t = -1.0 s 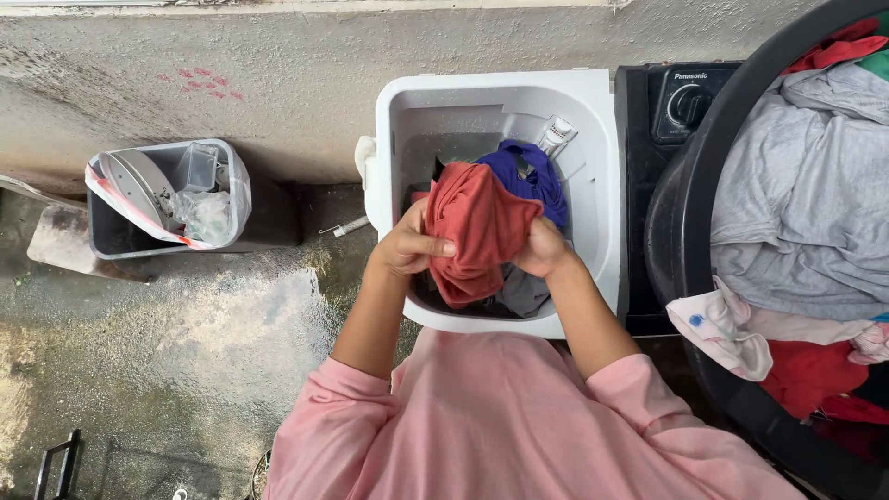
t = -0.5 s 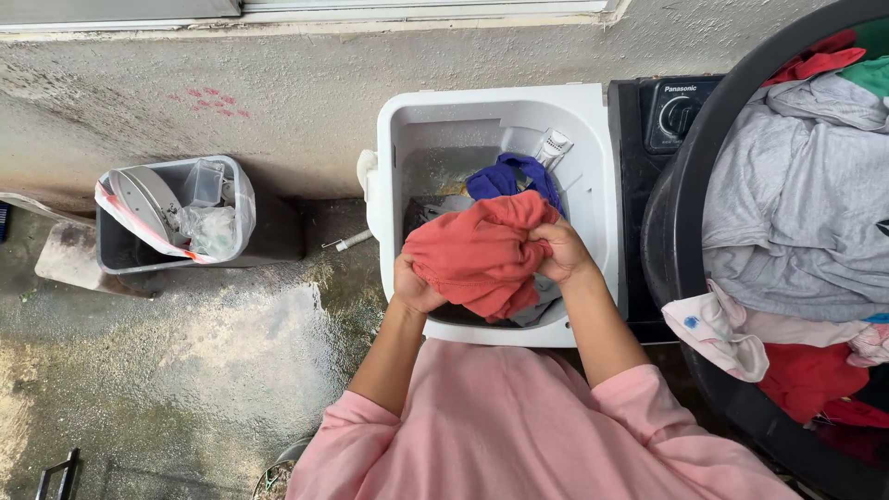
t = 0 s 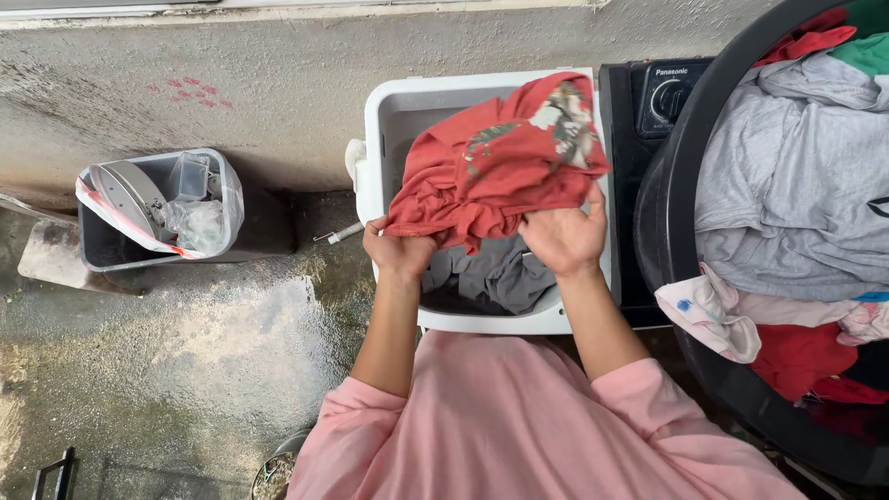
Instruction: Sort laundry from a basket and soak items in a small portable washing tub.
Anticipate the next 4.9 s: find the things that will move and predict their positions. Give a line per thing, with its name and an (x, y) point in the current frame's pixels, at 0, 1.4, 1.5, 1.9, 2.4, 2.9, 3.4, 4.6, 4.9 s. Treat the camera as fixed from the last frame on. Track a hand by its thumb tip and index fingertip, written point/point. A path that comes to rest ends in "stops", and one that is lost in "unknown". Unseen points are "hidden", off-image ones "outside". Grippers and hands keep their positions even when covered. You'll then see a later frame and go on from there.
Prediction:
coral red shirt: (497, 160) (500, 237) (473, 226) (464, 235) (454, 247) (469, 208) (508, 197) (496, 265) (496, 265)
light grey shirt: (797, 181) (797, 181) (797, 181) (797, 181) (797, 181) (797, 181) (797, 181) (795, 199) (797, 228)
left hand: (382, 207)/(409, 173) (415, 253)/(472, 238) (405, 259)/(463, 201) (435, 252)/(440, 210) (436, 241)/(455, 236) (353, 186)/(454, 165) (380, 179)/(451, 142) (762, 199)/(754, 188) (747, 205)/(701, 237)
right hand: (592, 180)/(543, 150) (552, 162)/(560, 147) (542, 169)/(544, 161) (520, 195)/(491, 181) (477, 224)/(483, 218) (549, 203)/(519, 178) (666, 176)/(665, 181) (796, 332)/(847, 311) (805, 306)/outside

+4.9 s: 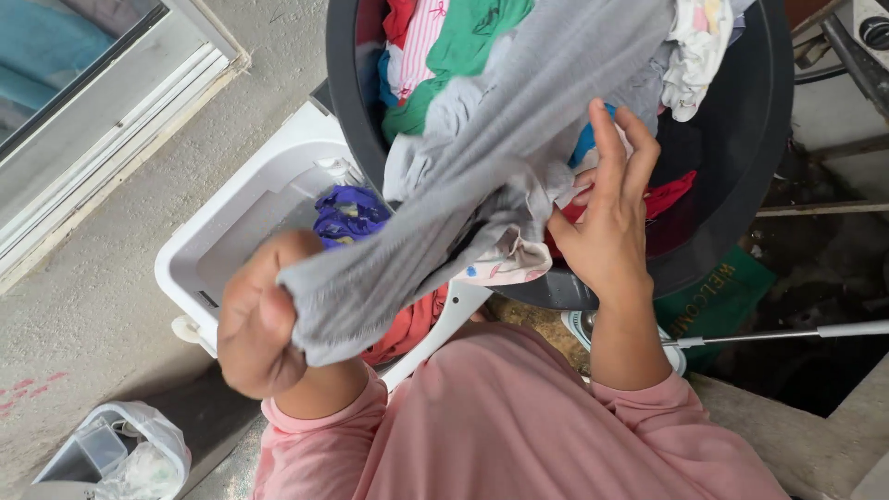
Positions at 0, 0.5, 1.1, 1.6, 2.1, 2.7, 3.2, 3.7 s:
light grey shirt: (479, 160) (519, 166) (309, 275) (318, 239) (297, 247) stops
white patterned baby garment: (697, 53) (697, 53) (697, 53) (697, 53) (629, 180) (470, 218) (270, 290) (218, 396)
left hand: (264, 312)/(311, 320) (436, 285)/(381, 194) (339, 250)/(312, 225) (323, 280)/(271, 256) (541, 248)/(539, 199) (290, 159)/(303, 166) (296, 336)/(268, 305) (215, 363)/(212, 353)
right hand: (544, 203)/(598, 104) (418, 298)/(418, 267) (369, 241)/(349, 221) (328, 280)/(310, 258) (608, 229)/(603, 202) (600, 208)/(601, 202) (298, 276)/(254, 222) (247, 330)/(242, 324)

